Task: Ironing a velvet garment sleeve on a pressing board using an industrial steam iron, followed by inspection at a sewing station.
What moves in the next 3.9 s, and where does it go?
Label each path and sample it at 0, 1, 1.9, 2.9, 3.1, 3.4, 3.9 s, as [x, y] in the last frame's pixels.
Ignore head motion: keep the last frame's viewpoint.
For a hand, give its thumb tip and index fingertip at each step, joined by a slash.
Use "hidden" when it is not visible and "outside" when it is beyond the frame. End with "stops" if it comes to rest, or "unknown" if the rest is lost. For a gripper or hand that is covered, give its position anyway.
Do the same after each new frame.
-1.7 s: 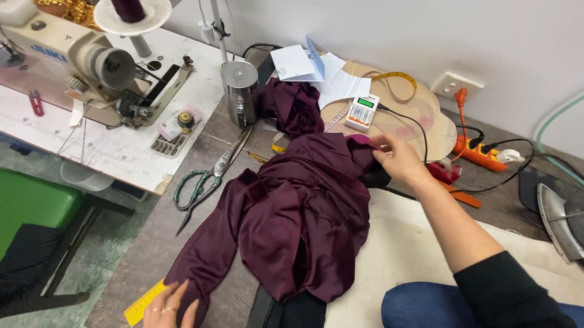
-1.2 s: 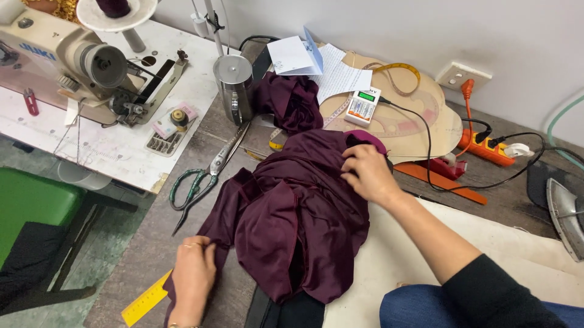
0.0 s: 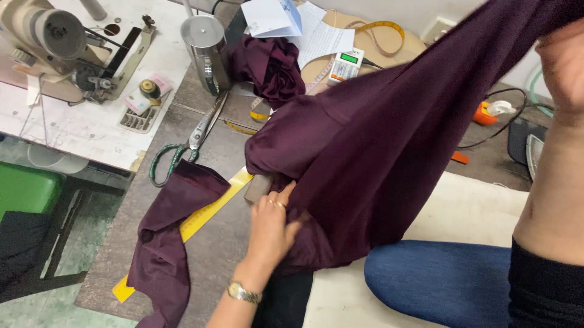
burgundy velvet sleeve: hidden hidden hidden hidden [575, 283] [554, 272] [582, 279]
bundle of burgundy and black fabric: [365, 164] [290, 224] [243, 260] [263, 213] [272, 221] [256, 213] [256, 213]
left hand: [300, 226]/[292, 183] [274, 249]/[244, 192] [249, 283]/[221, 245] [254, 214]/[240, 200] [284, 217]/[283, 198] [456, 249]/[452, 222] [527, 251]/[527, 246]
right hand: [471, 34]/[461, 55] outside/[341, 305] outside unknown

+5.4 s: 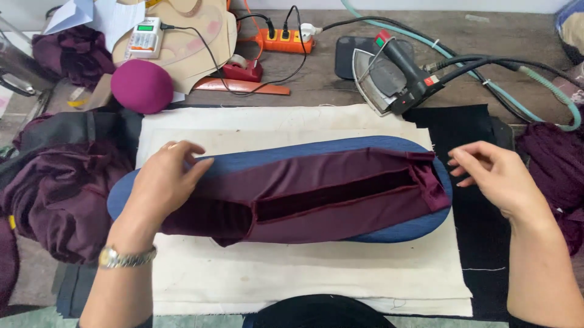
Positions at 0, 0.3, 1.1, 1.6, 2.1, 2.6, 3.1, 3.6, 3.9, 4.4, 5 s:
burgundy velvet sleeve: [301, 199] [304, 195] [332, 120] [292, 188] [290, 191] [289, 162] [328, 204] [310, 194] [310, 195] [306, 194] [311, 186]
left hand: [210, 162]/[202, 156] [218, 171]/[212, 161] [358, 44]/[361, 19] [162, 176]/[145, 151] [165, 170]/[151, 170] [153, 164]/[133, 160] [154, 178]/[120, 165] [196, 179]/[180, 162] [196, 188]/[180, 166] [186, 177]/[186, 169] [205, 188]/[197, 152]
right hand: [454, 154]/[450, 159] [425, 167]/[428, 156] [295, 213]/[286, 171] [429, 159]/[420, 150] [409, 153]/[405, 143] [449, 127]/[457, 120] [529, 135]/[534, 121] [443, 149]/[440, 142] [431, 162]/[418, 152] [436, 142]/[429, 141] [434, 136]/[418, 129]

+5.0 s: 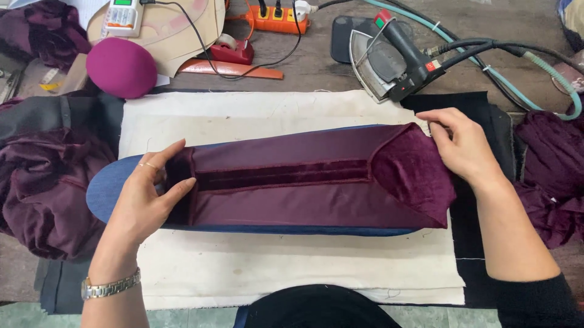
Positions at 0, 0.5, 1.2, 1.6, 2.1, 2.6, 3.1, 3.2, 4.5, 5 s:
industrial steam iron: [394, 62] [394, 62] [394, 62] [394, 62] [394, 62] [394, 62] [394, 62] [394, 62] [386, 66] [210, 186]
left hand: [192, 181]/[184, 142] [270, 195]/[257, 154] [222, 177]/[200, 139] [189, 150]/[185, 148] [189, 145]/[173, 149] [214, 166]/[198, 135] [192, 166]/[176, 137] [192, 166]/[181, 143] [167, 164]/[165, 141] [108, 180]/[109, 155]
right hand: [434, 126]/[417, 119] [364, 184]/[358, 148] [345, 186]/[337, 149] [345, 188]/[339, 151] [345, 188]/[339, 151] [336, 194]/[326, 154] [435, 98]/[434, 72] [435, 72]/[442, 49] [393, 22]/[424, 34] [191, 183]/[249, 165]

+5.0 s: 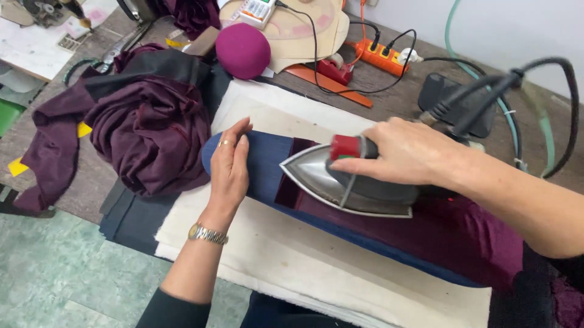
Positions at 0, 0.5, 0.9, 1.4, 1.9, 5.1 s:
industrial steam iron: [356, 178] [367, 180] [457, 208] [547, 236] [550, 172] [478, 129]
left hand: [241, 141]/[248, 122] [239, 140]/[240, 125] [246, 140]/[246, 129] [251, 137]/[251, 132] [281, 145]/[267, 134] unknown
right hand: [334, 170]/[378, 173] [351, 165]/[391, 172] [445, 199]/[477, 198] [556, 226]/[563, 227] [544, 136]/outside [497, 196]/[492, 180]

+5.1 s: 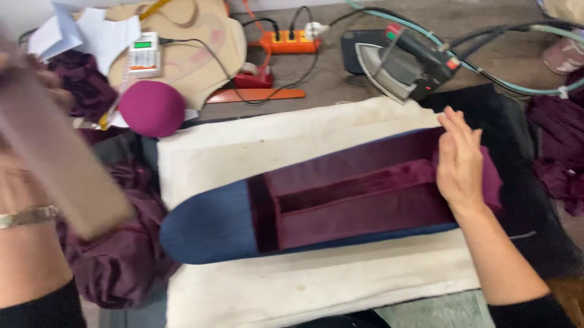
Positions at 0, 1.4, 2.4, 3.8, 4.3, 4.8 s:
burgundy velvet sleeve: [365, 190] [356, 198] [367, 186] [367, 185] [368, 172] [336, 202]
brown wooden clapper block: hidden [255, 137] [248, 153] stops
right hand: [448, 137]/[438, 120] [476, 123]/[454, 140] [464, 133]/[456, 132] [472, 137]/[466, 133] [480, 110]/[487, 98] [470, 168]/[459, 161]

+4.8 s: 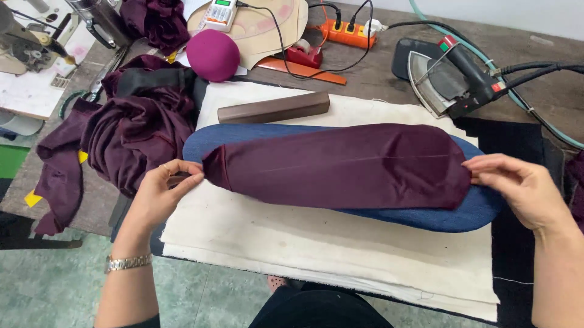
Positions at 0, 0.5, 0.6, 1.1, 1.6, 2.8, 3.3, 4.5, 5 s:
burgundy velvet sleeve: [338, 167] [339, 168] [336, 167] [338, 170] [340, 169] [323, 168] stops
industrial steam iron: [454, 80] [454, 80] [454, 80] [454, 80] [454, 80] [454, 80] [454, 80] [488, 71] [373, 168]
left hand: [201, 176]/[199, 176] [202, 176]/[200, 178] [206, 179]/[203, 180] [216, 177]/[215, 182] [219, 147]/[214, 122] [277, 149]/[259, 122] [275, 150]/[258, 118] [273, 153]/[255, 124] [234, 156]/[227, 128]
right hand: [478, 178]/[469, 169] [476, 149]/[471, 154] [473, 147]/[468, 154] [458, 145]/[462, 154] [463, 153]/[468, 159] [396, 169]/[402, 142] [484, 124]/[490, 104] [488, 22]/[520, 55] [353, 144]/[397, 154]

